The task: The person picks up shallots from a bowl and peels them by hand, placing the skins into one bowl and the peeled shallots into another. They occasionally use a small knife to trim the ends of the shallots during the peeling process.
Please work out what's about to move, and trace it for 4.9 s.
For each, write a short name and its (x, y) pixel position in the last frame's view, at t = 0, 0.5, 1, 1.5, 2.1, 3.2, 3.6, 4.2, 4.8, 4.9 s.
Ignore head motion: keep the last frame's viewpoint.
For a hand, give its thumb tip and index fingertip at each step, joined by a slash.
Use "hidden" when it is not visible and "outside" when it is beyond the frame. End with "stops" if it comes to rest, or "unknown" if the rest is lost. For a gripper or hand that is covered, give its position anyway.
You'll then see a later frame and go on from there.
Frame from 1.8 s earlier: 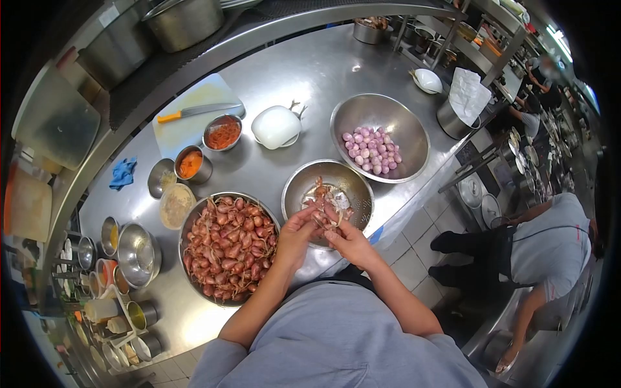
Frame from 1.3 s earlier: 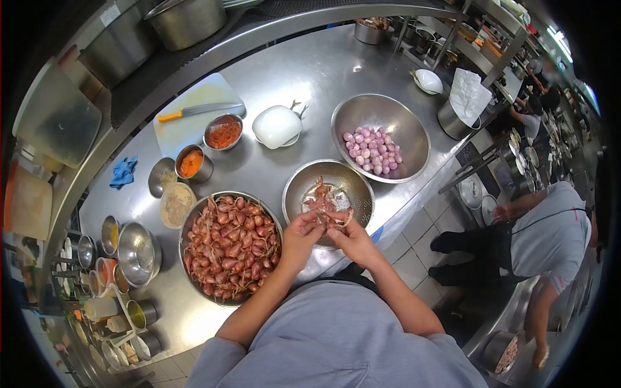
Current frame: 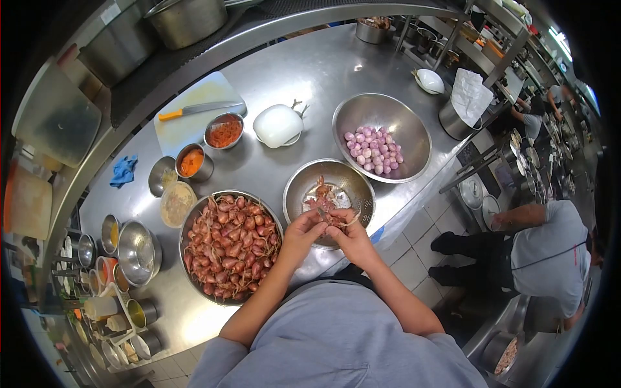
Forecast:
small knife with orange-brown handle: (339, 231) (347, 243) (342, 237) (348, 231) (337, 232) (337, 232) (338, 232) (344, 231) stops
right hand: (331, 225)/(331, 213) (340, 219)/(335, 216) (343, 217)/(333, 220) (339, 218)/(342, 200) (330, 233)/(327, 208) (331, 233)/(326, 207) (331, 232)/(325, 213) (336, 227)/(333, 206) (338, 228)/(329, 215) (337, 226)/(329, 214)

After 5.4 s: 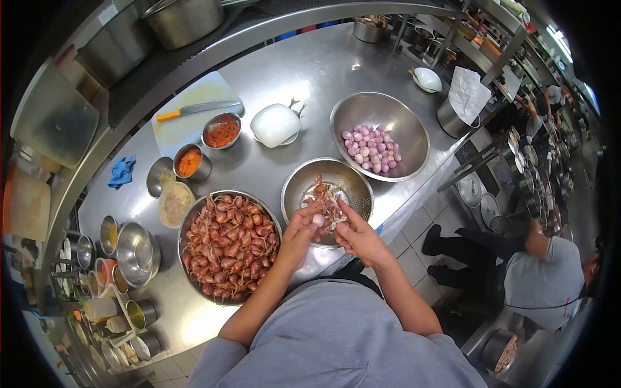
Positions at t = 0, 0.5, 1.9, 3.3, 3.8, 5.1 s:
small knife with orange-brown handle: (347, 231) (336, 232) (335, 231) (336, 235) (334, 236) (343, 228)
right hand: (338, 224)/(341, 200) (330, 232)/(334, 200) (327, 232)/(324, 210) (331, 233)/(324, 210) (329, 231)/(322, 210) (337, 227)/(331, 208)

